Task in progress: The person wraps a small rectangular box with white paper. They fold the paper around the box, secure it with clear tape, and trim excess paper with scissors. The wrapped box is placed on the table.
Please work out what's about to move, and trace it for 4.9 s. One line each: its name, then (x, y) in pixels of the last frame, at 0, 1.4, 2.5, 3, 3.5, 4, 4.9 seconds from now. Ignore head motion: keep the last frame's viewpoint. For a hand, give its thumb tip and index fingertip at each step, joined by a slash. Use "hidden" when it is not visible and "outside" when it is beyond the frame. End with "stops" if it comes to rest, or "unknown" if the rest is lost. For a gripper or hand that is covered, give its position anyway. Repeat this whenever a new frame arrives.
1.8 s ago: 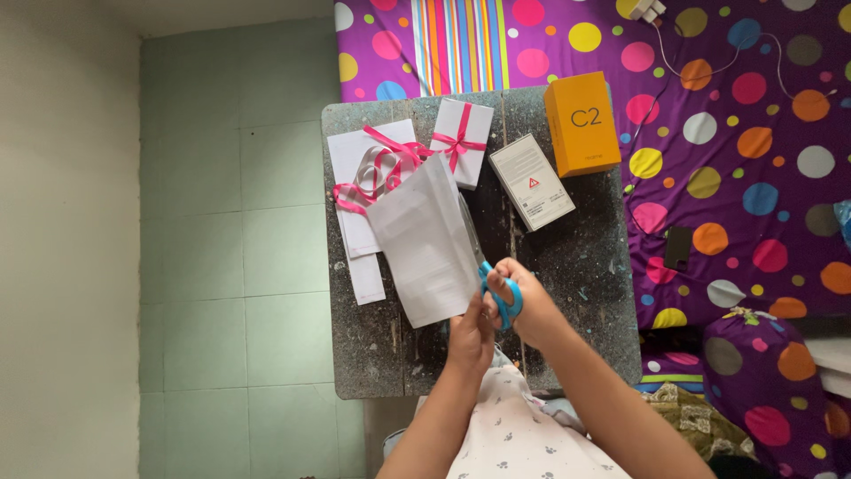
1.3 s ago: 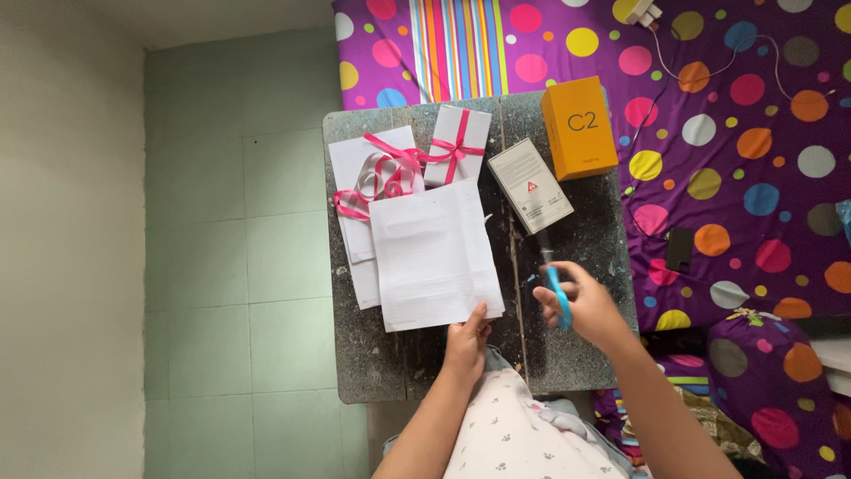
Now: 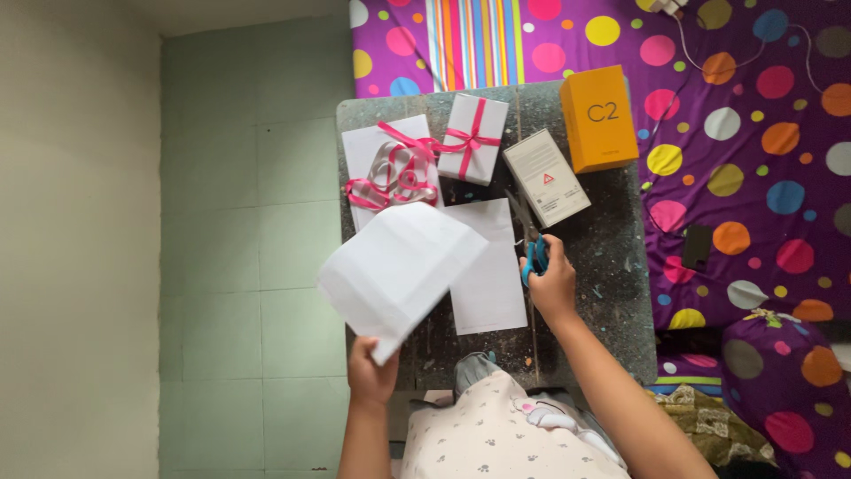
blue-handled scissors: (532, 246) (579, 300) stops
creased white wrapping paper: (399, 273) (438, 286) (450, 267) (392, 278) (402, 331) (441, 339) (439, 337)
white paper offcut: (485, 269) (485, 269) (485, 269) (485, 269) (491, 271) (463, 251) (325, 276)
white paper sheet: (379, 166) (379, 166) (379, 166) (379, 166) (379, 166) (379, 166) (402, 186)
left hand: (373, 337)/(377, 326) (437, 283)/(382, 248) (394, 267)/(391, 265) (345, 285)/(341, 280) (364, 328)/(356, 321) (410, 324)/(375, 310) (316, 289)/(310, 286)
right hand: (522, 258)/(545, 236) (557, 328)/(598, 313) (510, 274)/(509, 274) (492, 276)/(539, 256) (504, 277)/(527, 262) (495, 256)/(505, 245) (399, 252)/(399, 239)

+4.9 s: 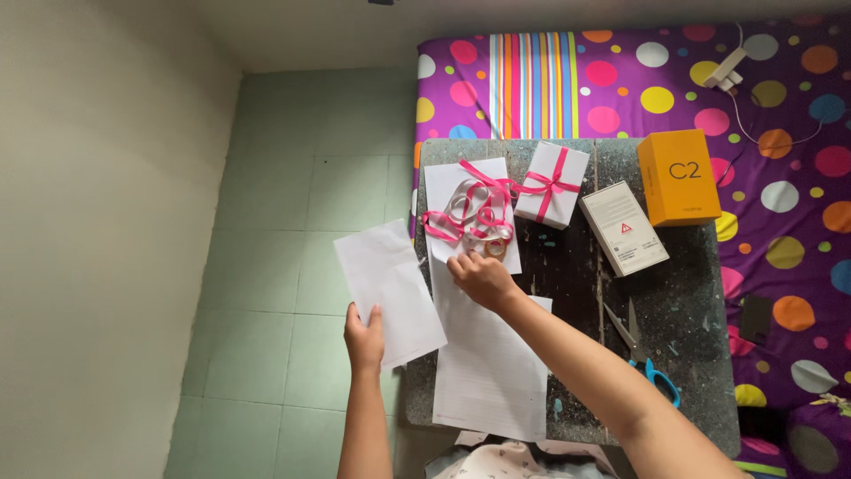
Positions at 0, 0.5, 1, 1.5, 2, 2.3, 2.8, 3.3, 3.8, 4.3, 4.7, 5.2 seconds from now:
blue-handled scissors: (638, 357) (638, 357) (638, 357) (638, 357) (638, 357) (652, 358) (671, 372) (684, 374) (697, 376) (711, 378) stops
creased white wrapping paper: (492, 373) (492, 373) (492, 364) (486, 357) (543, 322) (543, 331) (563, 332) (562, 357) stops
white paper offcut: (390, 293) (428, 257) stops
small white printed box: (624, 229) (624, 229) (624, 229) (624, 229) (624, 229) (624, 229) (624, 229) (634, 234) (612, 246) (558, 318) (567, 326) (565, 323)
loose pink and silver ribbon: (472, 217) (487, 205) (482, 213) stops
left hand: (376, 305)/(369, 302) (415, 264)/(401, 257) (446, 346)/(431, 311) (465, 415)/(462, 387) (532, 347)/(545, 346) (504, 316)/(501, 313) (533, 312)/(511, 293) (531, 339)/(523, 308) (519, 367)/(513, 329) (525, 368)/(507, 334) (521, 372)/(508, 324) (526, 366)/(509, 295)
right hand: (459, 280)/(461, 267) (491, 256)/(493, 247) (531, 353)/(532, 332) (525, 372)/(520, 367) (526, 415)/(538, 392) (617, 369)/(666, 354) (677, 390)/(703, 365) (628, 285)/(679, 244) (618, 299)/(646, 249) (584, 356)/(579, 303) (603, 351)/(621, 281) (598, 358)/(616, 299)

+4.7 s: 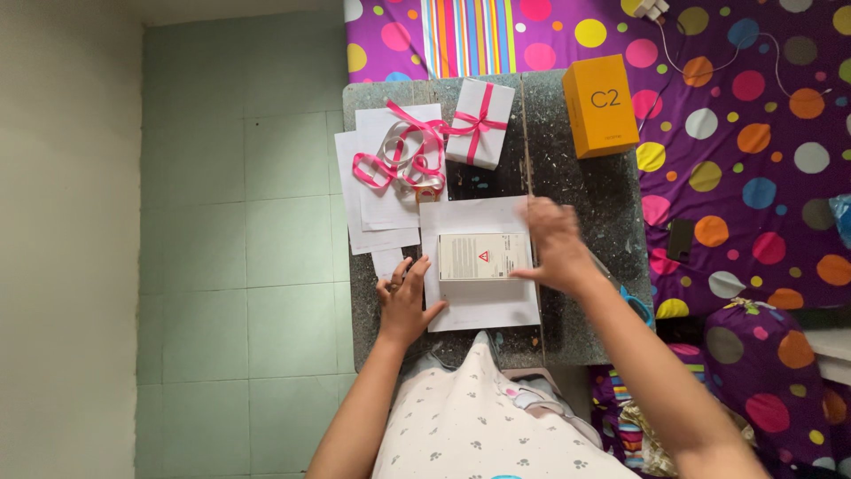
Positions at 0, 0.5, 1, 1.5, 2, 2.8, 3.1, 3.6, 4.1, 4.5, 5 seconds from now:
left hand: (444, 307)/(425, 264) (448, 301)/(422, 235) (437, 291)/(429, 236) (436, 292)/(427, 238) (435, 296)/(422, 232) (423, 303)/(413, 253) (424, 303)/(413, 254) (423, 302)/(414, 254) (434, 298)/(436, 240) stops
right hand: (513, 275)/(521, 207) (511, 283)/(523, 226) (509, 285)/(517, 227) (510, 284)/(517, 226) (510, 285)/(517, 227) (510, 287)/(513, 232) stops

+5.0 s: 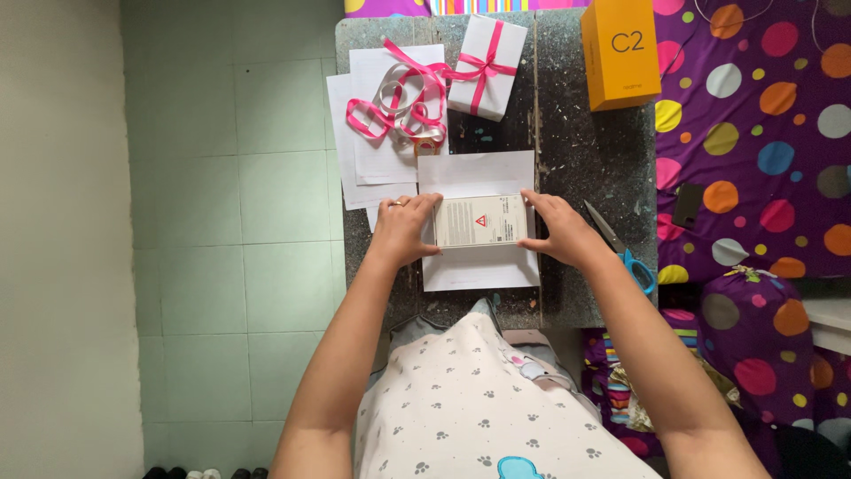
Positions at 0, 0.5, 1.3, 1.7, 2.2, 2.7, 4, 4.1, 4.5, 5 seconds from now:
creased white wrapping paper: (479, 254) (479, 254) (479, 254) (479, 254) (479, 254) (484, 184) (489, 236) (490, 230) stops
small white printed box: (480, 221) (480, 220) (480, 221) (480, 219) (486, 213) (494, 213) (494, 240) stops
left hand: (437, 255)/(437, 195) (435, 253)/(437, 194) (434, 256)/(436, 195) (434, 253)/(438, 193) (482, 268)/(482, 216) (470, 267)/(483, 222) (467, 255)/(487, 232) (464, 257)/(482, 235) (465, 252)/(471, 217) (459, 248)/(465, 223)
right hand: (521, 246)/(525, 189) (519, 245)/(523, 188) (523, 238)/(525, 190) (523, 237)/(525, 190) (525, 234)/(537, 167) (514, 147)/(507, 126) (509, 235)/(504, 206) (505, 251)/(507, 205) (507, 251)/(503, 209) (502, 251)/(507, 221)

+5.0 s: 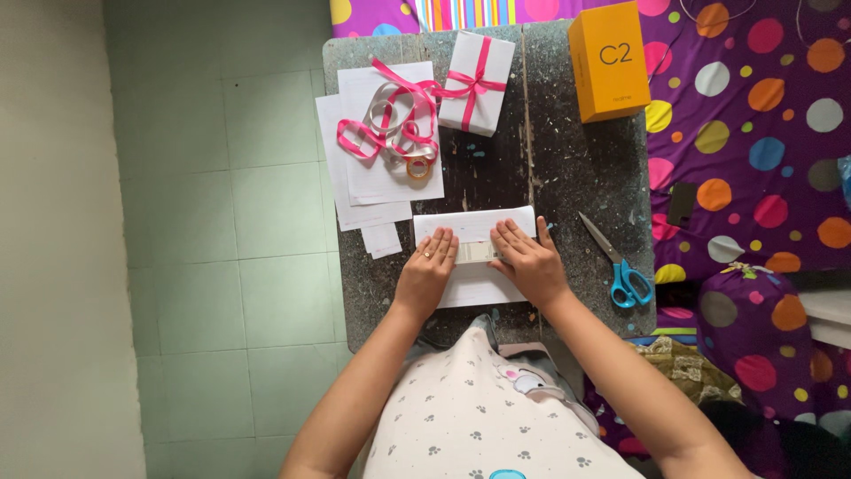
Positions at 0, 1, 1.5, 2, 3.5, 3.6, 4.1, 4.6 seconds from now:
left hand: (448, 260)/(453, 235) (465, 282)/(448, 237) (445, 250)/(444, 235) (441, 247)/(404, 220) (479, 256)/(485, 218) (478, 256)/(485, 220) (482, 252)/(482, 228) (460, 271)/(472, 224)
right hand: (490, 261)/(494, 232) (508, 254)/(507, 244) (503, 242)/(509, 241) (504, 237)/(511, 236) (523, 225)/(525, 230) (523, 225)/(526, 229) (510, 250)/(521, 218) (506, 253)/(510, 231)

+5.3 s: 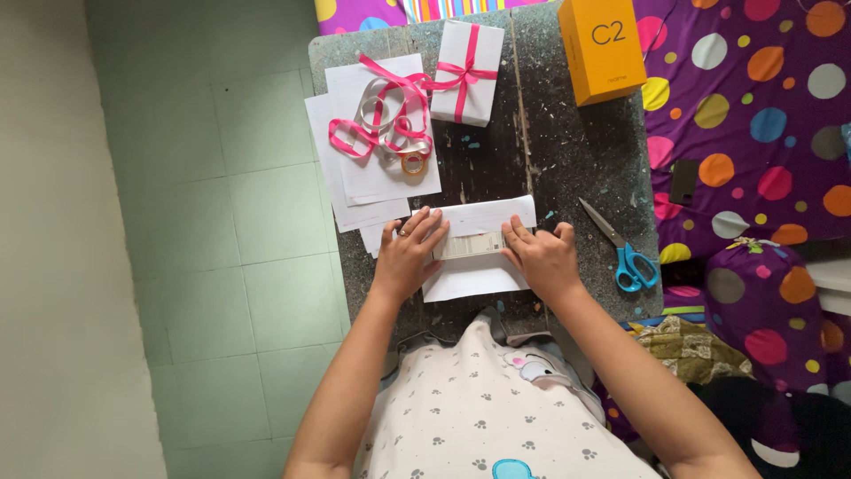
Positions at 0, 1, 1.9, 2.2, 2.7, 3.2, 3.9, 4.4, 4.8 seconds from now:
creased white wrapping paper: (472, 237) (484, 228) (478, 224) (475, 250) stops
small white printed box: (471, 245) (488, 238) (487, 241) (487, 241) (487, 241) hidden hidden hidden hidden
small tape roll: (412, 164) (412, 164) (412, 164) (412, 161) (468, 188) (472, 220) (477, 228) stops
left hand: (437, 265)/(446, 224) (493, 249)/(498, 213) (492, 251)/(490, 215) (491, 251)/(483, 220) (474, 228)/(470, 203) (482, 223)/(475, 209) (467, 217)/(475, 206) (467, 218)/(473, 206) (471, 219)/(471, 213)
right hand: (503, 249)/(507, 228) (537, 213)/(544, 219) (507, 181)/(511, 176) (426, 178)/(417, 160) (477, 191)/(470, 186) (484, 234)/(479, 227) (488, 235)/(477, 227) (483, 237)/(477, 228) (479, 238)/(475, 226)

